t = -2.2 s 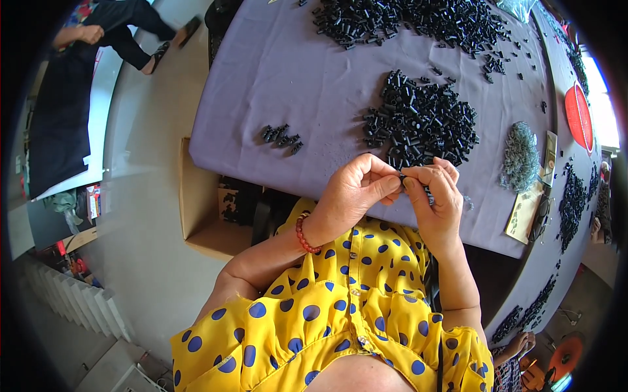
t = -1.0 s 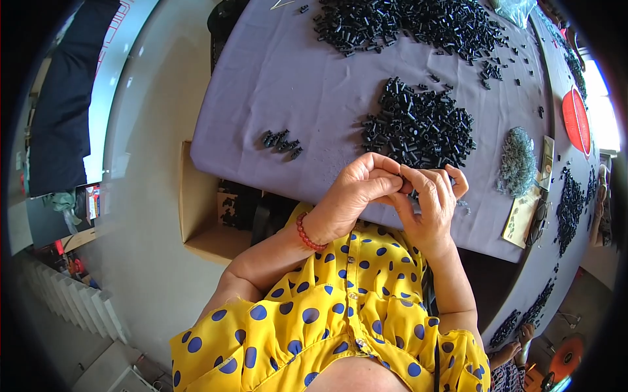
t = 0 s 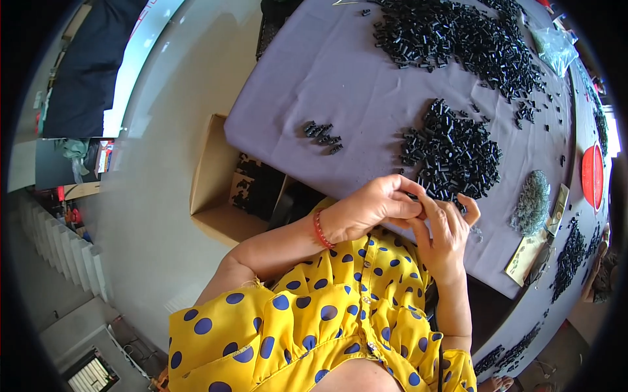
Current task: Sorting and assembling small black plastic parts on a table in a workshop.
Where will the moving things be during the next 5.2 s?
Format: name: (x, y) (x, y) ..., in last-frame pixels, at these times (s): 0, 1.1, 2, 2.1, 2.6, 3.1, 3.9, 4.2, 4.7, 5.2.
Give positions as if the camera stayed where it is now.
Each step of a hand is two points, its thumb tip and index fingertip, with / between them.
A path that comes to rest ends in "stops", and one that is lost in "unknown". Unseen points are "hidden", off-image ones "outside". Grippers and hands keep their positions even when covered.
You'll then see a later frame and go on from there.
black plastic tube housing: hidden hidden hidden hidden (413, 219) (420, 222) (420, 222) (417, 220) (408, 263) (414, 248)
tiny metal spring: hidden hidden hidden hidden hidden (440, 226) (424, 220) hidden hidden hidden
left hand: (415, 204)/(420, 189) (368, 162)/(376, 148) (410, 201)/(430, 186) (407, 205)/(427, 189) (407, 220)/(422, 199) (416, 218)/(426, 213) (415, 218)/(425, 209) (413, 215)/(421, 208) (406, 260)/(407, 259) (409, 244)/(413, 243)
right hand: (413, 217)/(425, 191) (449, 212)/(451, 201) (470, 233)/(473, 234) (468, 229)/(472, 234) (468, 229)/(471, 235) (447, 228)/(446, 222) (424, 220)/(426, 214) (422, 225)/(422, 213) (403, 174)/(407, 170) (432, 188)/(435, 181)

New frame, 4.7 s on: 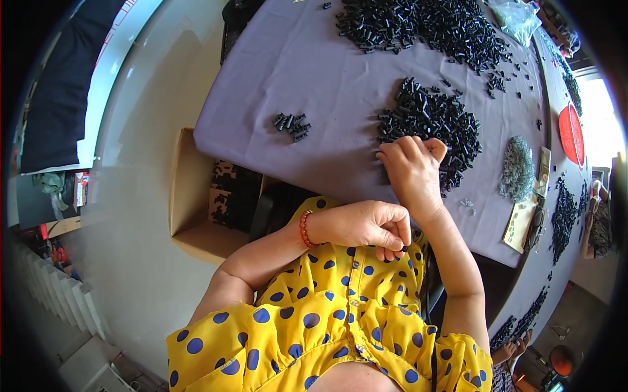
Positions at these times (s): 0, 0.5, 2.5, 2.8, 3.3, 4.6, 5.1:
black plastic tube housing: (404, 248) (408, 230) (408, 209) (407, 208) (408, 207) (408, 211) (284, 112)
black plastic plunger insert: hidden (417, 163) (413, 207) (411, 205) (413, 205) (411, 214) hidden
left hand: (402, 245)/(403, 244) (402, 227)/(406, 226) (401, 206)/(405, 202) (402, 206)/(403, 200) (403, 202)/(404, 196) (401, 198)/(405, 187) (287, 116)/(278, 99)
right hand: (384, 157)/(386, 153) (416, 165)/(417, 158) (414, 209)/(419, 194) (415, 208)/(417, 198) (408, 214)/(416, 198) (402, 214)/(413, 204) (426, 197)/(426, 187)

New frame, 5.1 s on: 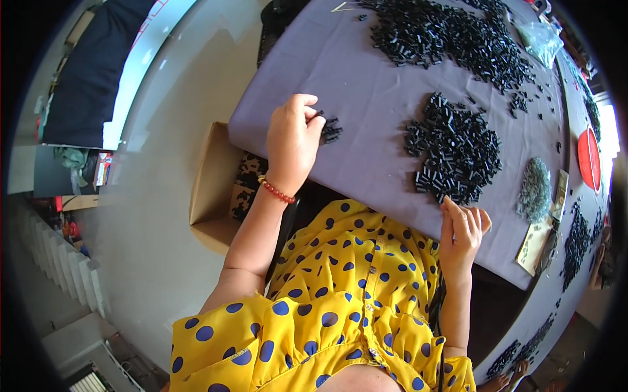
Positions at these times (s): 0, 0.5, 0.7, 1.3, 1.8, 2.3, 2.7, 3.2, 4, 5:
black plastic tube housing: (319, 114) (308, 114) stops
black plastic tube housing: hidden hidden hidden hidden (420, 167) (432, 196) (432, 197) (432, 207) stops
tiny metal spring: hidden hidden hidden hidden hidden hidden (448, 216) (433, 213) (440, 202) hidden
left hand: (321, 118)/(314, 101) (316, 111)/(313, 99) (387, 135)/(391, 118) (404, 142)/(412, 124) (418, 167)/(425, 144) (426, 189)/(440, 192) (424, 190)/(435, 191) (429, 202)/(435, 199) (427, 192)/(433, 194) (427, 200)/(430, 201)
right hand: (446, 209)/(447, 199) (448, 211)/(447, 200) (449, 213)/(449, 202) (493, 234)/(502, 223) (476, 221)/(479, 215) (484, 224)/(486, 219) (448, 218)/(451, 215) (436, 215)/(439, 215) (445, 205)/(454, 187) (448, 196)/(451, 182)

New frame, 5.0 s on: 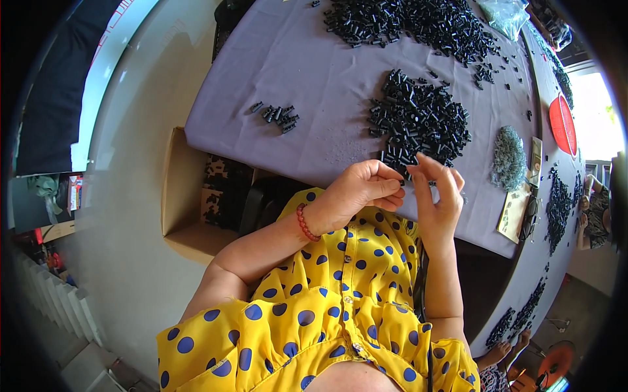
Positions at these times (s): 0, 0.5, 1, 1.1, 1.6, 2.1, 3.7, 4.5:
black plastic tube housing: (401, 182) (404, 192) (407, 202) (407, 200) (400, 177) (400, 174) (405, 181) (404, 186)
black plastic plunger insert: hidden hidden hidden hidden (406, 170) (412, 173) (409, 180) (408, 188)
right hand: (416, 173)/(418, 158) (389, 148)/(396, 148) (390, 144)/(397, 146) (398, 143)/(403, 144) (405, 170)/(404, 167) (419, 168)/(415, 163) (412, 177)/(412, 173) (410, 178)/(408, 176)

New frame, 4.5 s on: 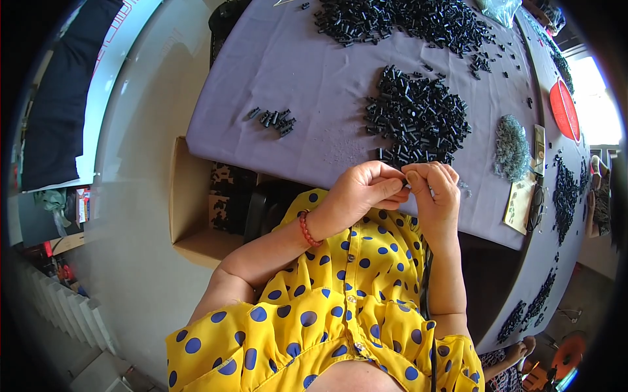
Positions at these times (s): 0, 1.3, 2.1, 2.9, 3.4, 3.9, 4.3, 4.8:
left hand: (395, 177)/(401, 178) (392, 173)/(393, 166) (391, 176)/(396, 166) (257, 108)/(254, 98) (359, 143)/(364, 126) (371, 161)/(381, 151) stops
right hand: (410, 174)/(408, 172) (392, 190)/(404, 172) (391, 193)/(399, 171) (411, 179)/(407, 168) (422, 183)/(420, 173) (472, 196)/(473, 186) (460, 207)/(461, 187) (462, 190)/(463, 185)

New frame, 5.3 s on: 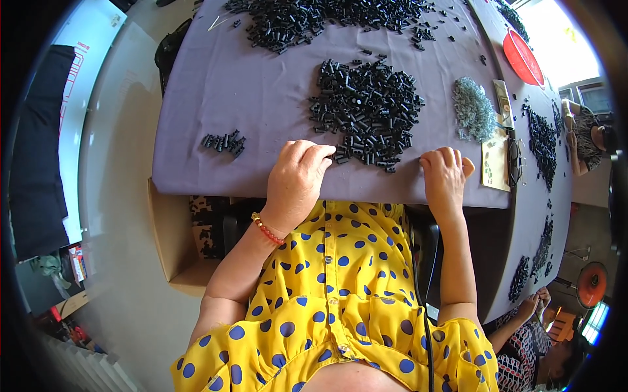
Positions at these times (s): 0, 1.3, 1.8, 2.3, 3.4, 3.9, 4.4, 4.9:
black plastic tube housing: hidden (355, 176) (353, 175) (348, 173) (343, 165) (348, 170) stops
left hand: (327, 161)/(330, 150) (349, 181)/(355, 158) (349, 177)/(354, 161) (344, 177)/(348, 161) (337, 167)/(341, 158) (340, 171)/(343, 165) stops
right hand: (427, 160)/(426, 156) (366, 174)/(364, 154) (363, 173)/(356, 161) (373, 143)/(371, 130) (368, 157)/(360, 150) (368, 165)/(362, 158) (364, 169)/(358, 161) (362, 173)/(359, 155)

